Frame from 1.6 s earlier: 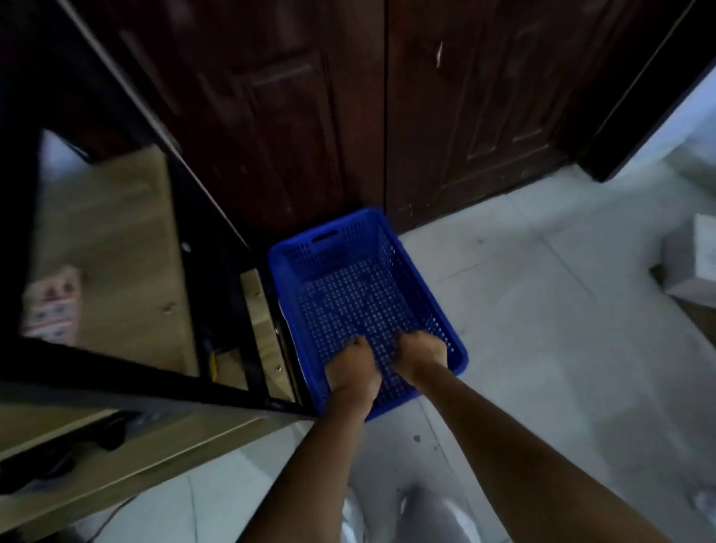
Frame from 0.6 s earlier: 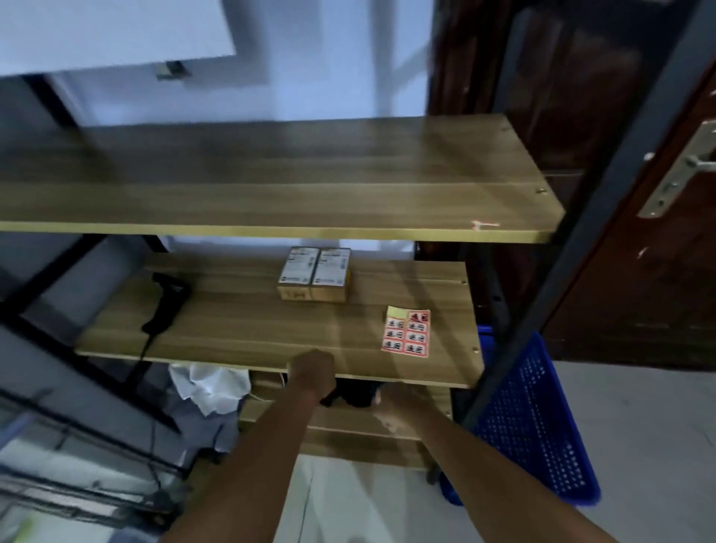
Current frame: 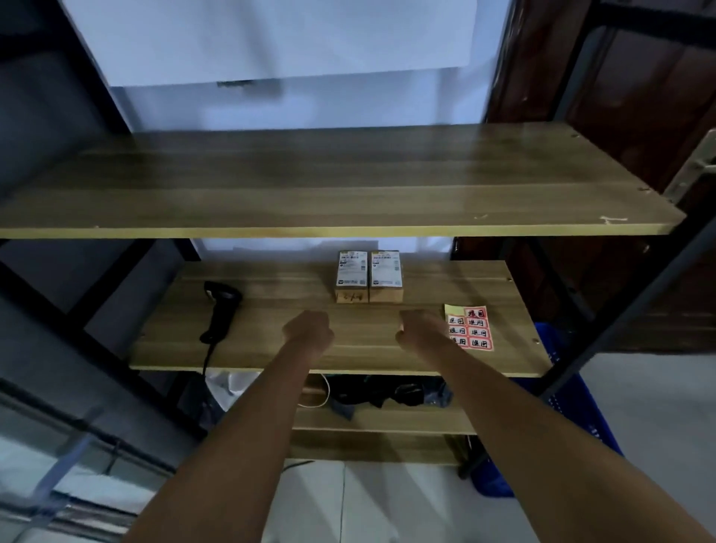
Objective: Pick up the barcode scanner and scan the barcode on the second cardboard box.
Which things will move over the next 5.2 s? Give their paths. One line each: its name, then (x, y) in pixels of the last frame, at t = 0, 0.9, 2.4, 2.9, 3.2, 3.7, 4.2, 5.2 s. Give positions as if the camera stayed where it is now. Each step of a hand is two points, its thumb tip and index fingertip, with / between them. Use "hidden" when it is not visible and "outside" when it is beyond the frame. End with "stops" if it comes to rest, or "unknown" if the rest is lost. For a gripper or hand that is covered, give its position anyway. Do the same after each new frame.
small cardboard box with white shipping label: (352, 274) (352, 274) (327, 297) (288, 306) (229, 307) (167, 317) (189, 323) (309, 319)
black handheld barcode scanner: (222, 310) (222, 310) (222, 310) (222, 310) (222, 310) (223, 306) (246, 315) (315, 321)
left hand: (324, 328)/(322, 326) (342, 311)/(338, 303) (319, 307)/(309, 306) (291, 315)/(290, 317) (231, 314)/(229, 312) (167, 325)/(169, 322) (187, 329)/(191, 328) (316, 335)/(317, 332)
right hand: (403, 330)/(403, 324) (369, 311)/(367, 295) (327, 308)/(341, 303) (308, 322)/(316, 318) (263, 328)/(270, 330) (215, 317)/(235, 303) (230, 323)/(236, 323) (298, 335)/(304, 328)

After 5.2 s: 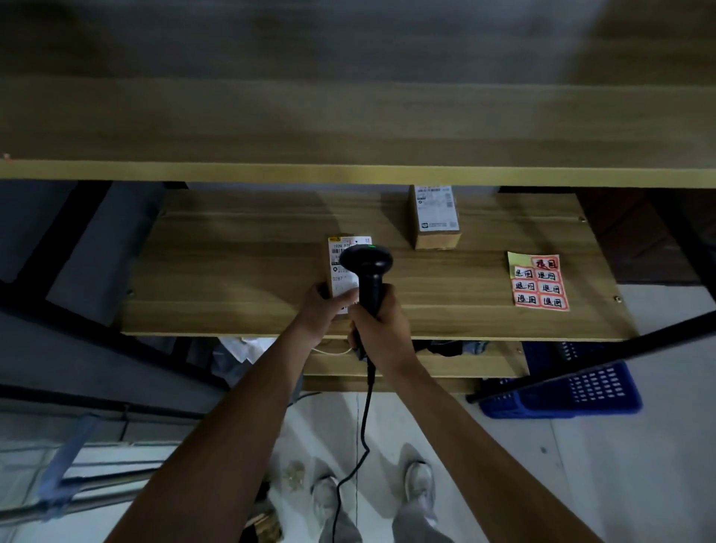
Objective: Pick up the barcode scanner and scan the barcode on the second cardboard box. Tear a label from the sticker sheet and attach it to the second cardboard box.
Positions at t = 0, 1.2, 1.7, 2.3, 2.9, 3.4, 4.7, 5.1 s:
small cardboard box with white shipping label: (346, 272) (341, 277) (335, 275) (182, 282) (159, 293) (190, 281) (404, 284) (407, 284)
black handheld barcode scanner: (369, 286) (356, 291) (355, 285) (245, 251) (223, 252) (233, 248) (241, 256) (241, 256)
left hand: (360, 296)/(359, 291) (362, 300)/(361, 299) (355, 294)/(348, 291) (198, 293)/(193, 290) (179, 307)/(173, 298) (206, 297)/(203, 291) (412, 289)/(402, 294) (409, 272)/(370, 265)
right hand: (353, 308)/(361, 299) (346, 318)/(353, 309) (340, 308)/(349, 299) (239, 263)/(245, 259) (223, 258)/(233, 254) (243, 250)/(248, 254) (415, 289)/(417, 280) (445, 271)/(445, 271)

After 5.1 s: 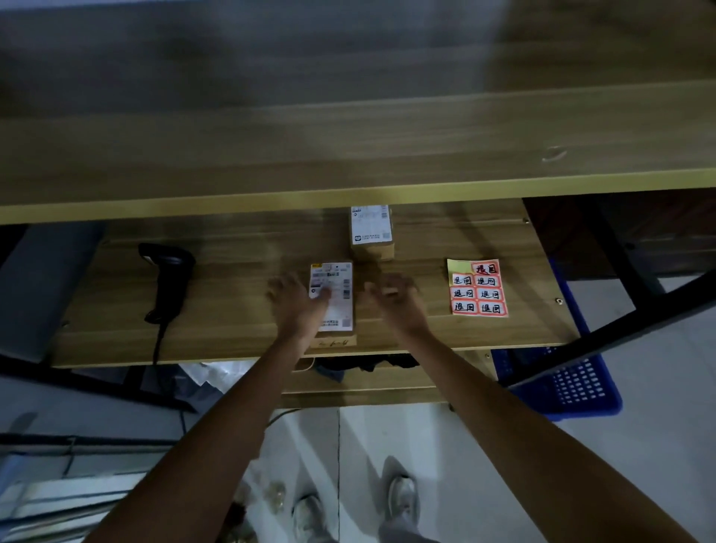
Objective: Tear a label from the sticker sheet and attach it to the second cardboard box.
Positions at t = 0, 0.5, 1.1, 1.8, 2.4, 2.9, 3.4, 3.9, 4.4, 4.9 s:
yellow sheet of red-bordered stickers: (477, 288) (462, 299) (450, 310) (445, 301) (441, 304) (446, 303) (463, 287) (470, 285) stops
red-bordered white sticker label: (462, 280) (449, 294) (442, 301) (433, 290) (427, 285) (422, 280) (406, 279) (410, 273) (386, 285) (351, 297)
left hand: (333, 288)/(299, 282) (444, 310)/(428, 294) (440, 295)/(433, 293) (426, 286)/(418, 284) (437, 292)/(430, 295) (422, 283)/(421, 284) (404, 282)/(406, 283) (413, 275)/(405, 282) (386, 290)/(378, 288) (336, 292)/(333, 292)
right hand: (368, 284)/(373, 284) (461, 320)/(467, 292) (461, 310)/(468, 291) (450, 296)/(450, 290) (446, 303)/(448, 294) (449, 302)/(462, 291) (465, 285)/(478, 271) (412, 277)/(414, 291) (392, 289)/(386, 297) (364, 297)/(354, 302)

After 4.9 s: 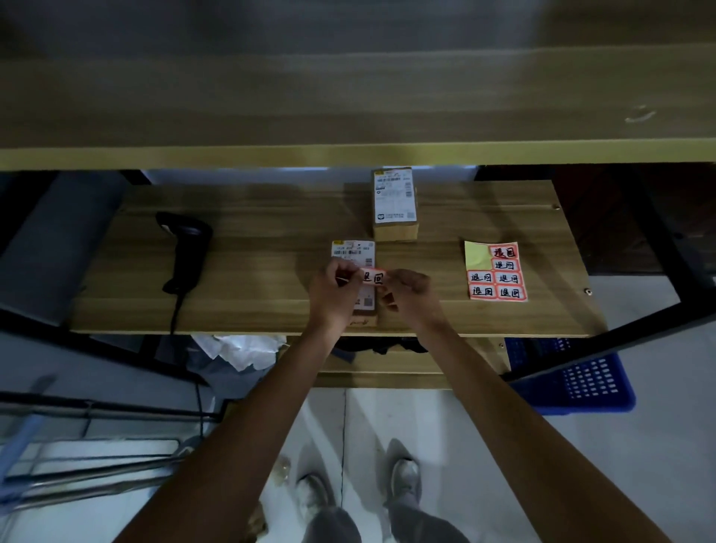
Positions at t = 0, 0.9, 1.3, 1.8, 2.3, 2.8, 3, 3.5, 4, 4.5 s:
small cardboard box with white shipping label: (355, 281) (355, 281) (355, 281) (355, 281) (355, 281) (355, 283) (352, 287) (344, 304) stops
red-bordered white sticker label: (373, 277) (362, 244) (362, 247) (364, 248) (364, 248) (366, 246) (364, 249) (352, 274) (353, 271) hidden
left hand: (359, 271)/(356, 271) (349, 238)/(345, 241) (348, 241)/(342, 244) (350, 240)/(342, 243) (349, 242)/(340, 245) (353, 241)/(342, 235) (353, 245)/(346, 249) (340, 265)/(345, 265) (342, 263)/(340, 265) (342, 262)/(338, 267)
right hand: (388, 277)/(378, 281) (376, 245)/(382, 246) (377, 246)/(378, 248) (379, 245)/(381, 249) (379, 248)/(385, 248) (367, 242)/(375, 247) (361, 244)/(366, 252) (366, 263)/(362, 269) (362, 264)/(360, 266) (358, 263)/(359, 271)

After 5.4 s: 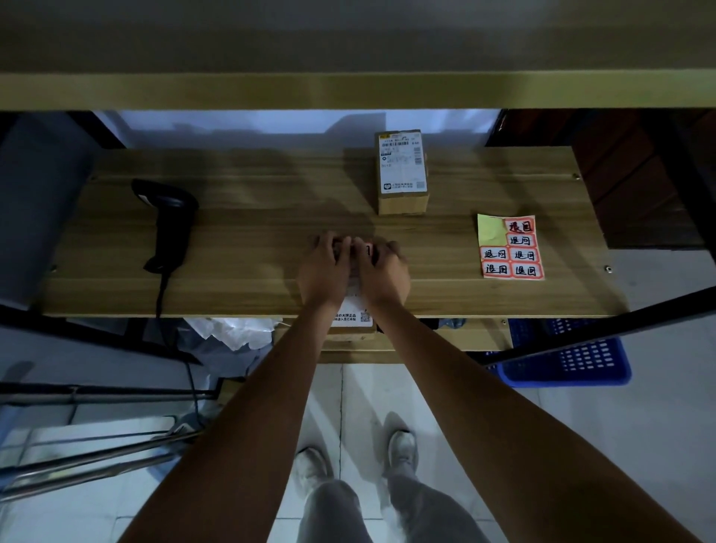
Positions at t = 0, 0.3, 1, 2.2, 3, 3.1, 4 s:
right hand: (361, 240)/(363, 247) (373, 238)/(366, 249) (363, 239)/(363, 250) (374, 244)/(368, 256) (374, 238)/(366, 259) (364, 236)/(358, 262) (367, 239)/(359, 260)

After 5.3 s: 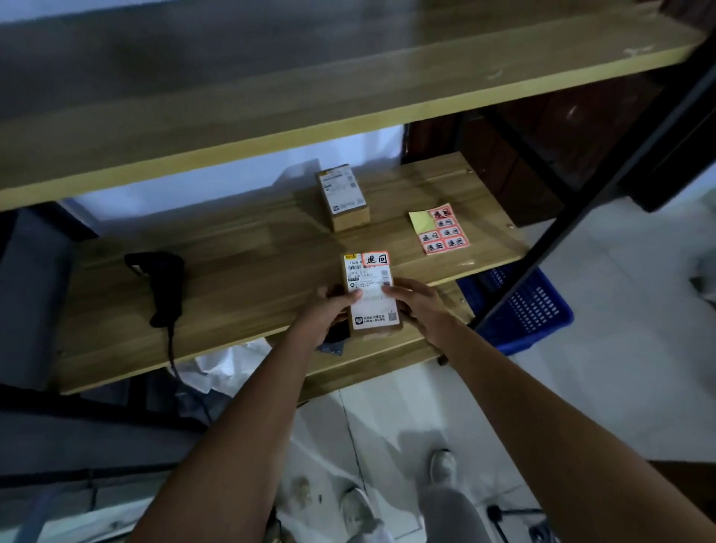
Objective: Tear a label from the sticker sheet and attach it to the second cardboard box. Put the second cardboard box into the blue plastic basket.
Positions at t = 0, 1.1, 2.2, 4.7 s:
small cardboard box with white shipping label: (371, 292) (592, 313) (579, 232) (488, 330)
red-bordered white sticker label: (376, 260) (599, 283) (587, 208) (485, 318)
left hand: (366, 293)/(357, 290) (588, 318)/(573, 310) (570, 233)/(560, 233) (481, 330)/(478, 326)
right hand: (383, 293)/(385, 284) (607, 318)/(596, 313) (595, 231)/(593, 231) (490, 321)/(487, 320)

